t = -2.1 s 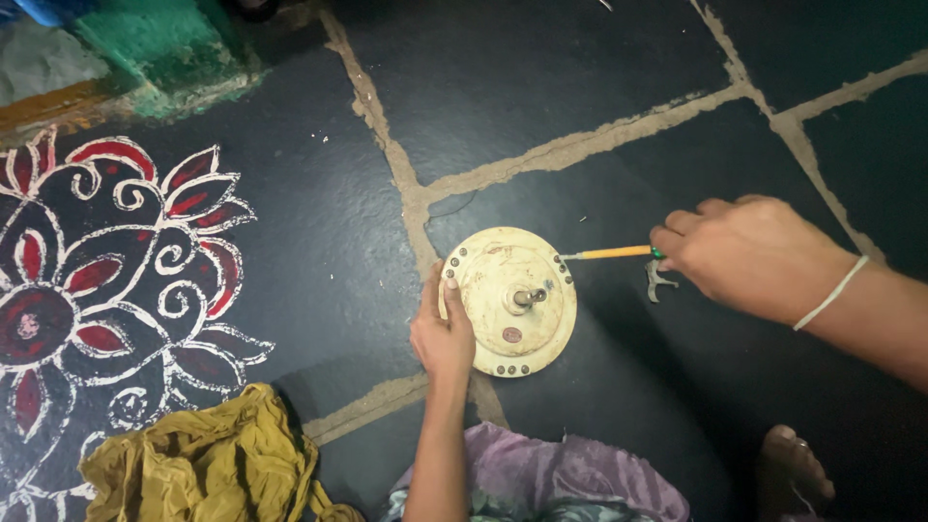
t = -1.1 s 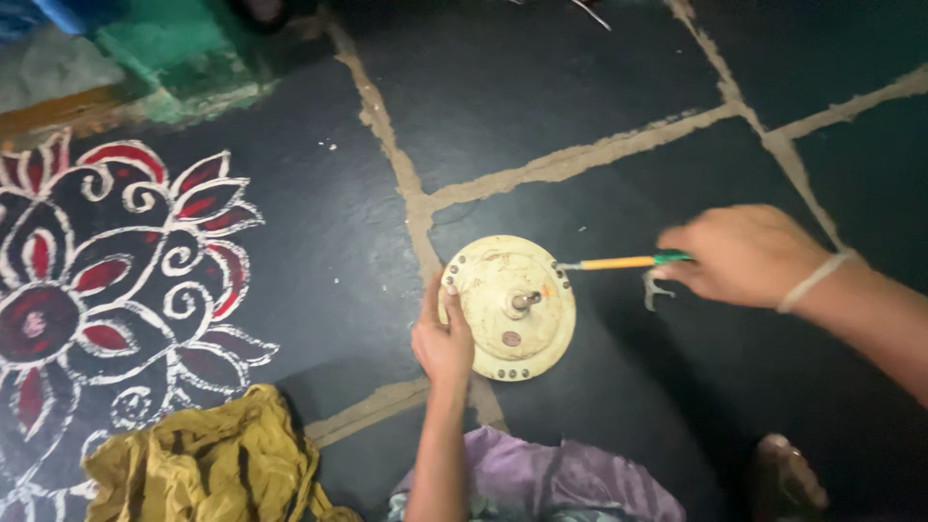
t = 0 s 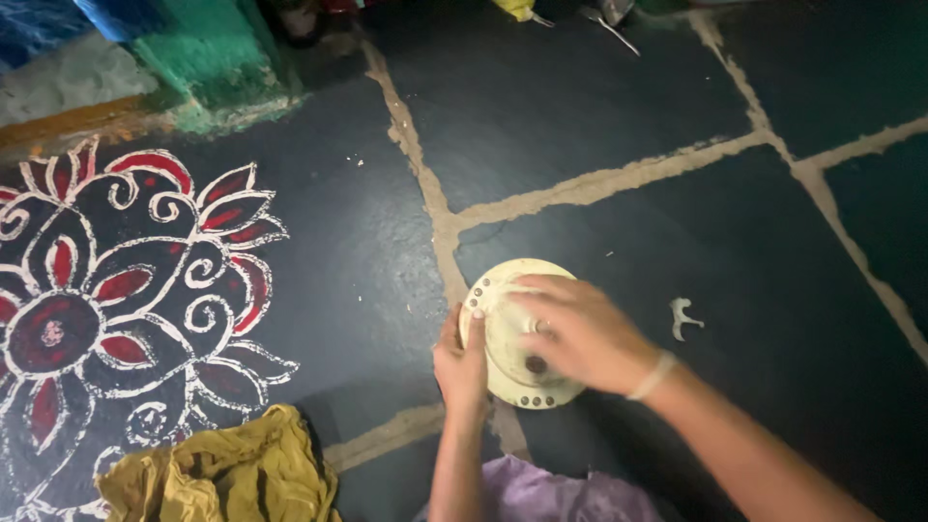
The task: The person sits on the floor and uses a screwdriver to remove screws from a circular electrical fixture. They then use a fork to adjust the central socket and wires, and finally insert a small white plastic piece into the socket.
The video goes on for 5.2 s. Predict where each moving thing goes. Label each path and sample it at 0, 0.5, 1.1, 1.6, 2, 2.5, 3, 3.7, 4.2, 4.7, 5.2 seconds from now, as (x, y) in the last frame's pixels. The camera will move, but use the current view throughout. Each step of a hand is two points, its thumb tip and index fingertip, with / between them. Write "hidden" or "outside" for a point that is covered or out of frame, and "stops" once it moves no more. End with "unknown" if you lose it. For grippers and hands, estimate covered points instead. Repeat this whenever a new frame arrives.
cream round fan motor housing: (525, 332) (574, 328) (635, 343) (539, 326) (520, 319) (527, 304) (534, 295) (579, 325) (594, 345) (584, 321) (579, 320)
metal fork: (616, 33) (616, 33) (616, 33) (616, 33) (616, 33) (590, 101) (598, 145) (617, 241) (620, 272) (661, 210) (708, 291)
left hand: (475, 316)/(461, 306) (562, 325)/(529, 280) (656, 369)/(626, 300) (502, 312)/(490, 287) (468, 317)/(469, 301) (475, 290)/(473, 277) (503, 294)/(481, 268) (583, 357)/(546, 296) (606, 373)/(583, 323) (576, 334)/(548, 297) (569, 315)/(540, 282)
right hand: (525, 340)/(510, 299) (659, 289)/(616, 281) (696, 271)/(635, 295) (579, 195)/(582, 188) (614, 81)/(632, 37) (611, 169)/(596, 147) (699, 216)/(684, 244) (624, 252)/(607, 260) (629, 278)/(615, 294) (656, 223)/(647, 240) (667, 309)/(641, 289)

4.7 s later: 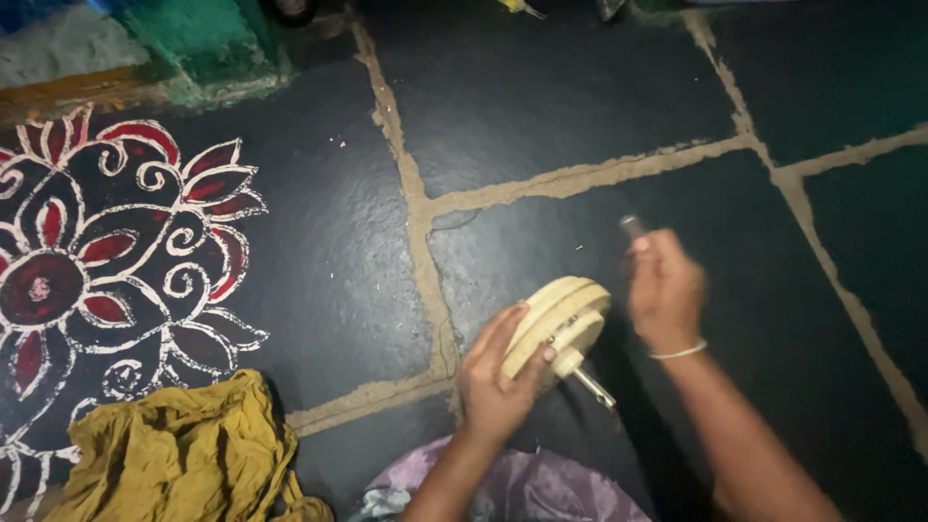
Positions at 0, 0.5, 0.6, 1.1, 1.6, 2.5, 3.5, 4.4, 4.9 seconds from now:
cream round fan motor housing: (555, 334) (551, 332) (552, 332) (553, 332) (550, 332) (547, 337) (547, 337) (502, 343) (499, 337)
metal fork: (634, 232) (663, 314) (661, 314) (655, 309) (652, 317) (575, 339) (558, 341) (615, 350) (619, 366)
left hand: (547, 346)/(523, 309) (542, 327)/(516, 294) (542, 327)/(516, 294) (545, 328)/(517, 293) (547, 330)/(517, 295) (531, 331)/(503, 296) (530, 338)/(506, 301) (440, 338)/(427, 320) (431, 360)/(432, 357)
right hand: (633, 244)/(625, 259) (635, 328)/(611, 306) (631, 329)/(610, 305) (624, 323)/(605, 303) (612, 339)/(608, 317) (564, 332)/(559, 330) (552, 341)/(552, 362) (613, 358)/(607, 355) (622, 377)/(612, 355)

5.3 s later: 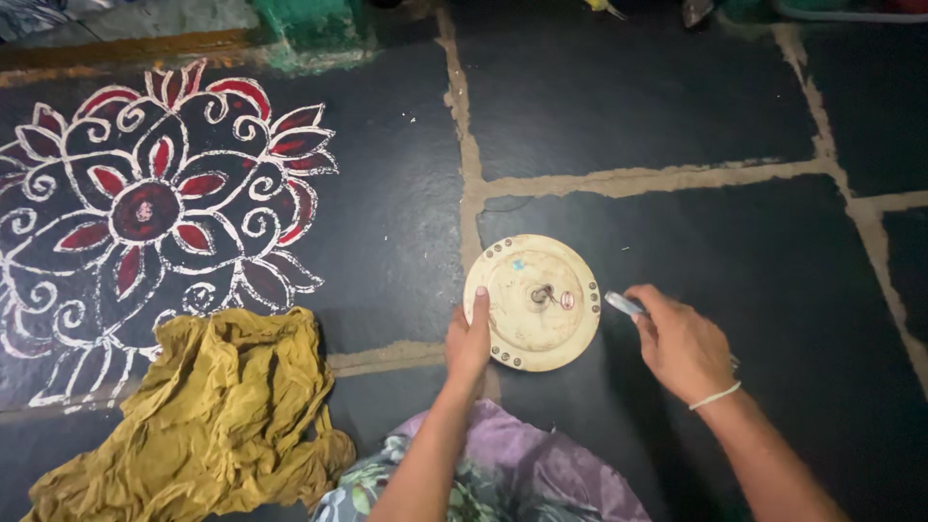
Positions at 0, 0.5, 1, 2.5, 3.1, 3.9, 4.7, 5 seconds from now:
metal fork: (660, 322) (656, 308) (662, 303) (648, 303) (665, 321) (667, 314) (652, 312) (673, 322)
right hand: (637, 318)/(632, 297) (625, 301)/(625, 291) (642, 299)/(630, 286) (612, 303)/(614, 301) (631, 310)/(628, 302) (627, 314)/(625, 307) (620, 316)/(621, 313) (634, 312)/(641, 316)

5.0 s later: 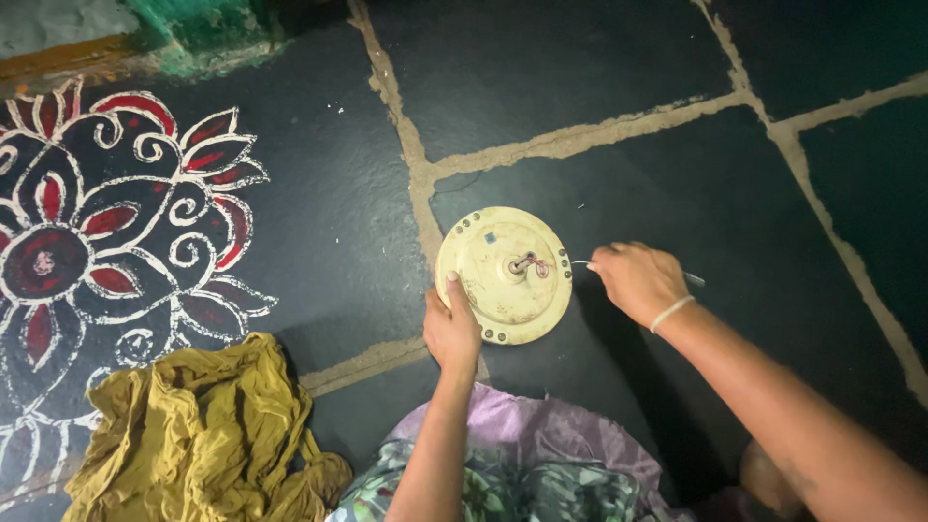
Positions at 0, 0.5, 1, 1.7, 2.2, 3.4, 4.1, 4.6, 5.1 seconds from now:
metal fork: (637, 271) (641, 273) (630, 280) (638, 283) (622, 263) (632, 253) (626, 263) (631, 264) (620, 314)
right hand: (598, 268)/(605, 271) (602, 280)/(600, 271) (600, 284)/(599, 283) (598, 277)/(600, 284) (578, 271)/(583, 274) (606, 272)/(586, 263) (592, 283)/(588, 272) (594, 285)/(593, 275) (563, 311)/(567, 294)

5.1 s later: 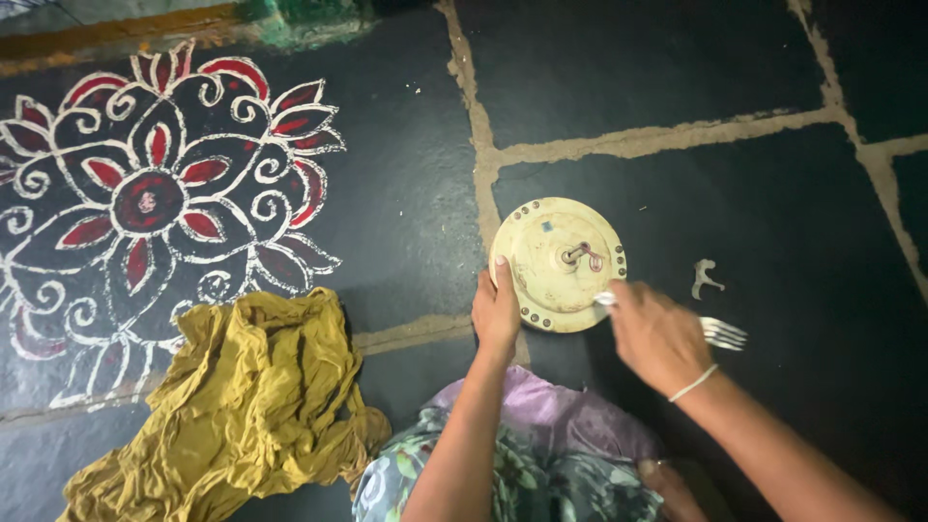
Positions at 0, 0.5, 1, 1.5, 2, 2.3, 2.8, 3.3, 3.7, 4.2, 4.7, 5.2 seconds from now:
cream round fan motor housing: (557, 264) (559, 255) (556, 252) (553, 254) (548, 259) (551, 257) (551, 256) (554, 251) (553, 259) (543, 267) (525, 271) (545, 265)
metal fork: (671, 319) (607, 315) (590, 302) (582, 284) (578, 280) (575, 282) (574, 280) (560, 294) (600, 309) (681, 361) (680, 348) (680, 348)
left hand: (502, 261)/(504, 270) (532, 299)/(491, 276) (523, 296)/(491, 268) (487, 285)/(511, 281) (473, 284)/(500, 283) (473, 285)/(505, 282) (472, 282)/(501, 283) (469, 280)/(498, 275) (490, 281)/(497, 282) (497, 295)/(478, 284) (490, 291)/(446, 282) (505, 288)/(497, 288)
right hand: (612, 308)/(618, 292) (566, 315)/(557, 298) (551, 307)/(545, 292) (544, 295)/(532, 280) (545, 299)/(528, 285) (537, 300)/(524, 284) (544, 298)/(524, 282) (526, 314)/(526, 299) (556, 324)/(548, 305) (663, 364)/(660, 349) (712, 287)/(705, 261) (690, 271)/(690, 255)

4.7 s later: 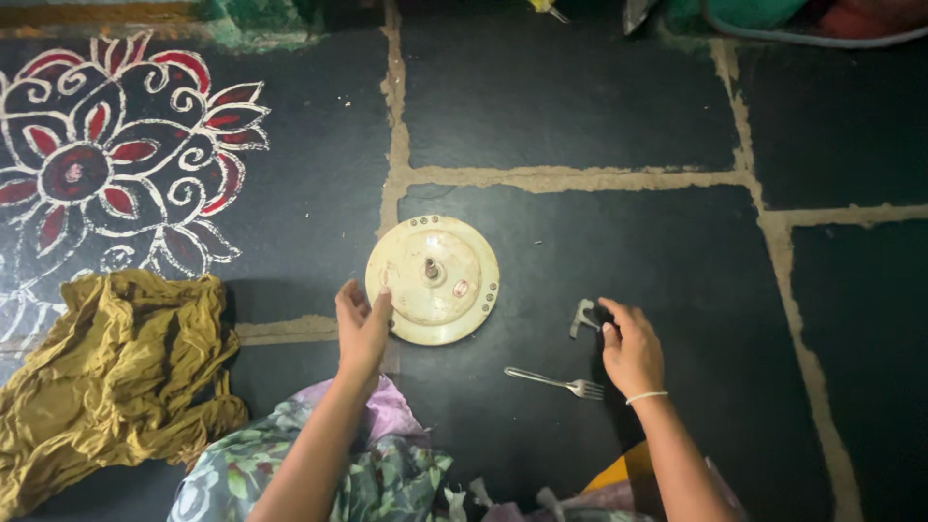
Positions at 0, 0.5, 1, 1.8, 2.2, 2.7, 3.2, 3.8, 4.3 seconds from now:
cream round fan motor housing: (432, 280) (453, 278) (442, 271) (439, 268) (431, 265) (445, 270) stops
small white plastic piece: (584, 318) (586, 313) (468, 286) (445, 274) (454, 288) (461, 292) (487, 298) (499, 315) (494, 314)
left hand: (387, 290)/(356, 277) (407, 292)/(410, 293) (421, 287)/(392, 244) (451, 302)/(436, 254) (449, 307)/(424, 263) (456, 303)/(457, 283) (449, 295)/(441, 269) (451, 265)/(443, 249) (438, 271)/(443, 254)
right hand: (606, 325)/(603, 299) (591, 308)/(594, 293) (473, 291)/(480, 274) (451, 279)/(465, 262) (462, 293)/(471, 272) (457, 305)/(463, 267) (506, 292)/(500, 287) (517, 312)/(510, 307) (510, 312)/(504, 307)

